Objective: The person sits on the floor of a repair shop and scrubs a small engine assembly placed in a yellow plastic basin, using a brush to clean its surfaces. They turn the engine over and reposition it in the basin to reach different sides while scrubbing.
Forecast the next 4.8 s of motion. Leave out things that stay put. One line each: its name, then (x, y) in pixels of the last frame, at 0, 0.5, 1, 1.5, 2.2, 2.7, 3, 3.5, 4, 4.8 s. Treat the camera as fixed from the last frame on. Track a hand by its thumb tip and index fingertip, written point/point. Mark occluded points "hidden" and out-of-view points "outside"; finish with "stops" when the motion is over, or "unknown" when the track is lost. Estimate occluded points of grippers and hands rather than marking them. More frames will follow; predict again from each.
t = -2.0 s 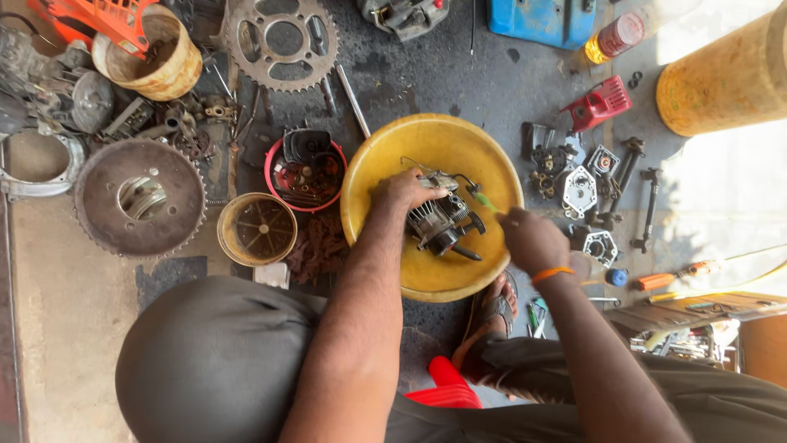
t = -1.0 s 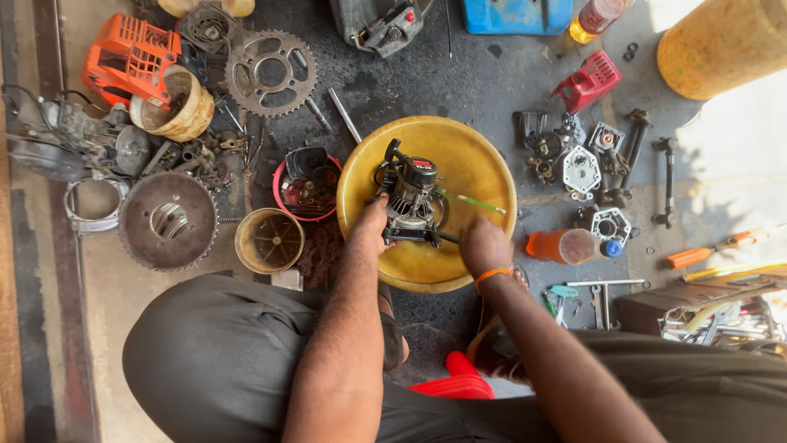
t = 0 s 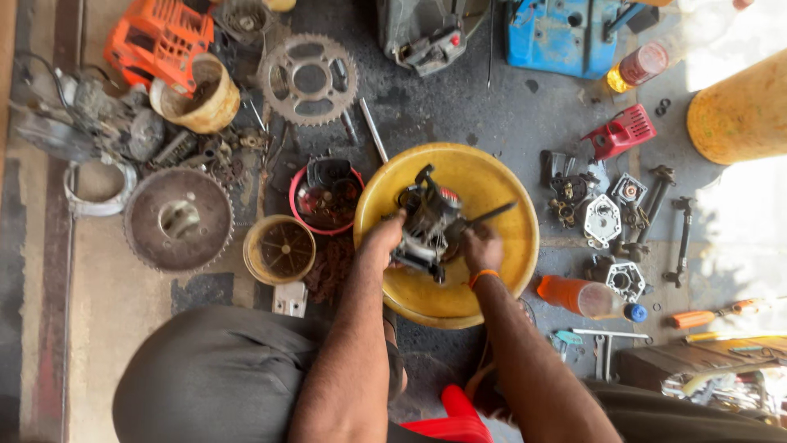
small metal engine assembly: (425, 225) (432, 225) (447, 214) (453, 211) (454, 212) (453, 213) (453, 211) (454, 212) (454, 212) (447, 224)
dark-handled paintbrush: (481, 218) (501, 242) (477, 263) (441, 264) (459, 261) (457, 261) (463, 258) (476, 250) (470, 256) hidden
left hand: (406, 207)/(405, 223) (413, 208)/(404, 226) (428, 200)/(407, 212) (430, 199)/(417, 218) (434, 204)/(415, 215) (439, 200)/(420, 209) (438, 201)/(420, 208) (440, 204)/(421, 209) (442, 205)/(424, 211) (441, 207)/(434, 217)
right hand: (461, 216)/(470, 212) (489, 245)/(497, 224) (462, 253)/(454, 232) (456, 251)/(448, 236) (452, 253)/(447, 237) (459, 244)/(451, 233) (464, 249)/(451, 230) (469, 244)/(458, 231) (468, 252)/(462, 242) (441, 226)/(434, 212)

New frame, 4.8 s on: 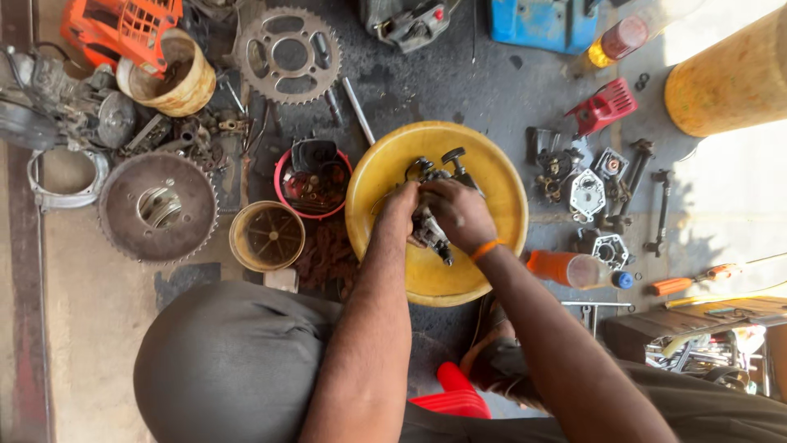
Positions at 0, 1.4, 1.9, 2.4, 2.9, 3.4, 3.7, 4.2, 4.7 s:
small metal engine assembly: (434, 206) (442, 192) (441, 184) (431, 190) (430, 185) (430, 171) (432, 169) (432, 172) (439, 170)
dark-handled paintbrush: hidden (449, 233) (448, 218) (473, 216) (499, 217) (452, 194) (475, 205) (476, 211) (473, 219)
yellow plastic basin: (437, 213) (437, 213) (437, 213) (437, 213) (443, 209) (457, 192) stops
left hand: (428, 188)/(421, 199) (423, 182)/(412, 192) (423, 180)/(410, 190) (408, 183)/(399, 190) (412, 182)/(421, 184) (419, 178)/(430, 178) (433, 166)/(444, 164) (432, 172)/(443, 167) (434, 177)/(447, 168)
right hand: (429, 205)/(422, 193) (440, 224)/(430, 214) (436, 205)/(431, 191) (461, 212)/(462, 208) (479, 212)/(476, 207) (461, 205)/(461, 198) (460, 209)/(450, 197) (463, 212)/(452, 199) (464, 216)/(458, 202)

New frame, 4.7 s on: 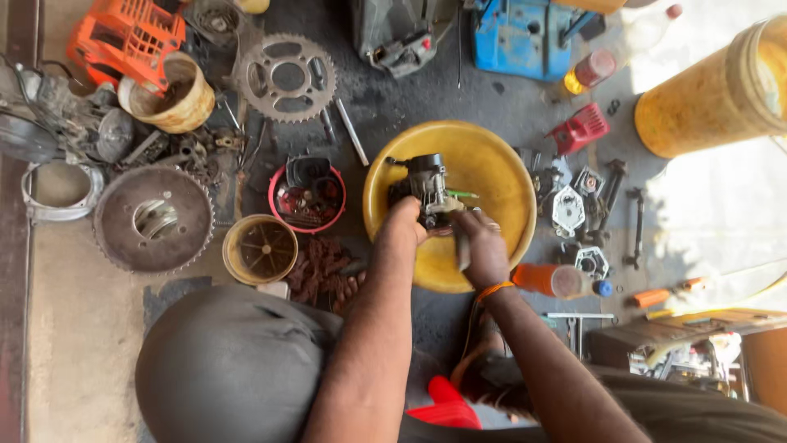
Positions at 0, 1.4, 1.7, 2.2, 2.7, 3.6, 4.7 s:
small metal engine assembly: (427, 188) (421, 210) (416, 222) (421, 215) (424, 215) (443, 211) (443, 213)
dark-handled paintbrush: (460, 234) (448, 273) (448, 251) (441, 260) (486, 234) (459, 224) (468, 251)
yellow plastic basin: (450, 207) (435, 227) stops
left hand: (422, 195)/(435, 187) (403, 205)/(408, 212) (403, 210)/(398, 221) (405, 188)/(366, 178) (402, 180)/(381, 175) (428, 170)/(423, 167) (431, 166)/(421, 164)
right hand: (452, 231)/(446, 218) (445, 275)/(441, 267) (440, 238)/(441, 222) (434, 260)/(431, 251) (460, 235)/(457, 223) (447, 223)/(442, 212) (464, 248)/(453, 240)

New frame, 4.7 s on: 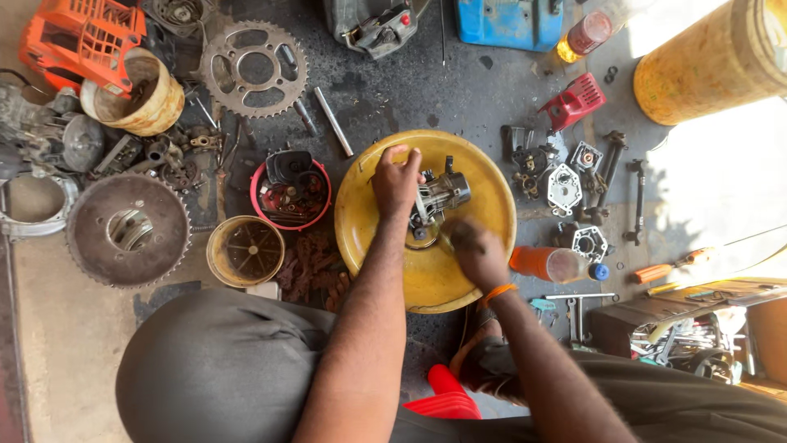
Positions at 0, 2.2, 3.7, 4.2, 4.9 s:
small metal engine assembly: (433, 198) (406, 190) (415, 195) stops
green toothbrush: hidden (464, 210) (410, 213) (419, 207) (424, 207)
dark-handled paintbrush: (460, 236) (408, 254) stops
left hand: (417, 150)/(407, 148) (416, 159)/(389, 168) (404, 158)/(386, 171) stops
right hand: (456, 234)/(444, 226) (475, 218)/(462, 221) (413, 221)/(417, 229) (429, 223)/(433, 229) (428, 222)/(430, 229)

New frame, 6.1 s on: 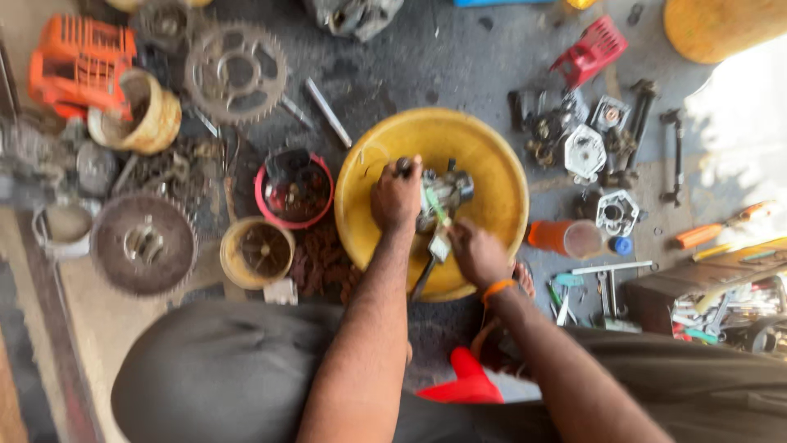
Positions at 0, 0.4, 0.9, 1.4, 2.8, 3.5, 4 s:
green toothbrush: (440, 213) (452, 208) (431, 211) (462, 202) (471, 223) (471, 229) (440, 215)
right hand: (447, 227)/(452, 232) (453, 221)/(461, 228) (448, 224)/(452, 227) (458, 225)/(467, 234) (482, 234)/(491, 242) (480, 255)/(476, 249) (448, 228)/(443, 248)

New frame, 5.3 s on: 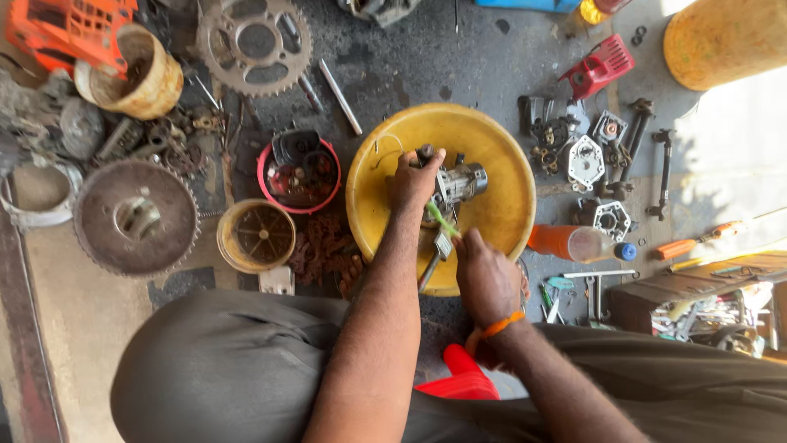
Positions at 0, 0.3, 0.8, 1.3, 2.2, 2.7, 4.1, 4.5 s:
small metal engine assembly: (451, 188) (451, 187) (450, 183) (450, 187) (446, 192) (447, 193) (449, 218) (453, 217)
green toothbrush: (446, 224) (453, 232) (452, 224) (489, 210) (471, 212) (448, 216) (437, 224) (453, 220)
left hand: (444, 155)/(416, 158) (446, 153)/(418, 156) (440, 148)/(418, 158) (441, 153)/(414, 154) (439, 145)/(431, 160) (436, 141)/(423, 154) (477, 178)/(463, 174) (477, 180)/(463, 172)
right hand: (458, 238)/(472, 250) (465, 246)/(476, 254) (467, 240)/(478, 245) (503, 220)/(510, 219) (486, 227)/(484, 240) (462, 230)/(464, 239) (457, 223)/(453, 230) (476, 222)/(469, 224)

